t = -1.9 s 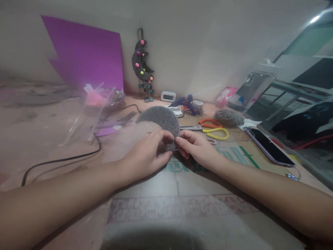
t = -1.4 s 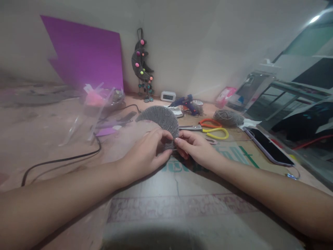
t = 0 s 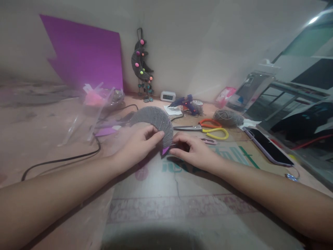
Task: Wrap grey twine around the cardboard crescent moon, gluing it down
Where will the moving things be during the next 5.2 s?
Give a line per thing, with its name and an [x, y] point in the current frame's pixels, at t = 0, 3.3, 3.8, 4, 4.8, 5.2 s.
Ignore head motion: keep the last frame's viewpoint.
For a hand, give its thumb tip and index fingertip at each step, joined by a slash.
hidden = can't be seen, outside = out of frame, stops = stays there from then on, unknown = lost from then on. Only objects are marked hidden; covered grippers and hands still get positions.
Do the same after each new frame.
strand of grey twine: [172, 146] [183, 142] [183, 142] [177, 147] [176, 152] [176, 151]

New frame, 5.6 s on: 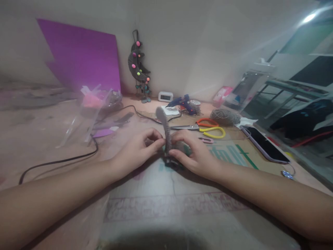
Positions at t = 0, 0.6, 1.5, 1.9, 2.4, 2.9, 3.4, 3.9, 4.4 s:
twine-wrapped cardboard crescent moon: [165, 125] [167, 120] [148, 113] [142, 111] [145, 112] [148, 114] stops
blue hot glue gun: [181, 103] [181, 103] [181, 103] [181, 103] [180, 102] [184, 99] [200, 100] [178, 102] [190, 95]
left hand: [165, 140]/[162, 146] [165, 138]/[162, 147] [156, 126]/[158, 123] [155, 127]/[153, 129] [157, 127]/[157, 129] stops
right hand: [170, 151]/[171, 148] [172, 149]/[169, 142] [173, 152]/[169, 140] [191, 119]/[190, 112] [187, 110]/[188, 103] [185, 105]/[187, 104] [195, 106]/[193, 111] [175, 108]/[178, 110] [183, 102]/[181, 107]

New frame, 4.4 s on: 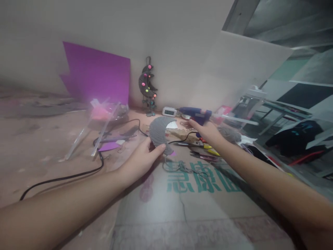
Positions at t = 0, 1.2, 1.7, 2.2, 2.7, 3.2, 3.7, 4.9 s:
blue hot glue gun: [196, 114] hidden [204, 162] [204, 162] [204, 162] [204, 162] [205, 160] [205, 158]

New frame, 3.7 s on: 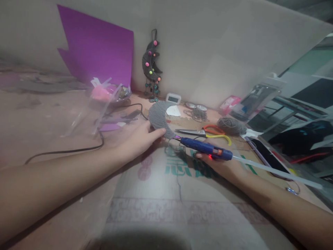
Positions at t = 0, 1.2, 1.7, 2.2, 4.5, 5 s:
twine-wrapped cardboard crescent moon: [157, 116] [157, 116] [158, 116] [158, 115] hidden [140, 43]
blue hot glue gun: [206, 148] [206, 146] [223, 127] [212, 91] [190, 108] [190, 108]
strand of grey twine: [174, 151] [174, 151] [174, 151] [174, 151] [183, 55] hidden
right hand: [196, 152]/[203, 154] [196, 148]/[203, 151] [216, 130]/[208, 136] [205, 101]/[206, 102] [269, 128]/[273, 130] [261, 132]/[240, 119]

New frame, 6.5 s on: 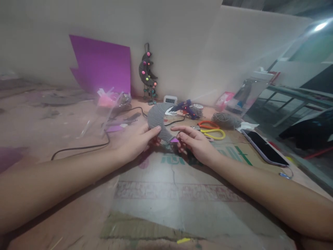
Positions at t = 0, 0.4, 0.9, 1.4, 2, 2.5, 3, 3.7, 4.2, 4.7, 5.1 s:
twine-wrapped cardboard crescent moon: [156, 118] [156, 122] [157, 122] [156, 122] [153, 118] [161, 134] [163, 138] [162, 139] [163, 143] stops
strand of grey twine: [177, 135] [175, 136] [174, 139] [174, 144] [173, 144] [175, 147] [174, 146] [173, 146] [173, 140] stops
left hand: [163, 127]/[162, 131] [162, 128]/[160, 134] [162, 128]/[160, 134] [161, 125]/[160, 132] [162, 125]/[155, 121] unknown
right hand: [178, 134]/[172, 130] [177, 134]/[175, 134] [176, 137]/[174, 137] [178, 134]/[179, 136] [176, 138]/[176, 144] [177, 138]/[176, 144] [175, 141]/[178, 149] [175, 140]/[179, 149] [174, 142]/[174, 135] [173, 144]/[173, 141] [173, 139]/[175, 141]

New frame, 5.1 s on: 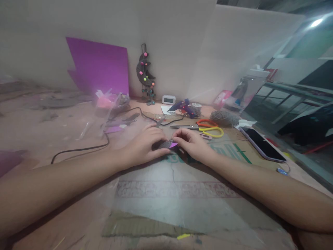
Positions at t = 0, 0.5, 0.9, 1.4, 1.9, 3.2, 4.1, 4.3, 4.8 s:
twine-wrapped cardboard crescent moon: [162, 142] [161, 142] [161, 141] [163, 141] [162, 141] [160, 138] [161, 133] stops
strand of grey twine: [171, 141] [170, 140] [171, 146] [173, 147] [172, 148] [172, 144] [169, 146] stops
left hand: [171, 153]/[168, 145] [171, 153]/[169, 144] [169, 147]/[169, 143] [165, 145]/[175, 140] [165, 143]/[168, 144] [168, 141]/[169, 137] [165, 142]/[167, 141] [164, 142]/[166, 143] [163, 141]/[167, 138]
right hand: [172, 138]/[174, 140] [173, 139]/[172, 137] [174, 140]/[177, 141] [176, 139]/[178, 143] [175, 139]/[177, 143] [176, 143]/[178, 145] [173, 146]/[175, 149] [173, 148]/[174, 150] [173, 147]/[172, 147]

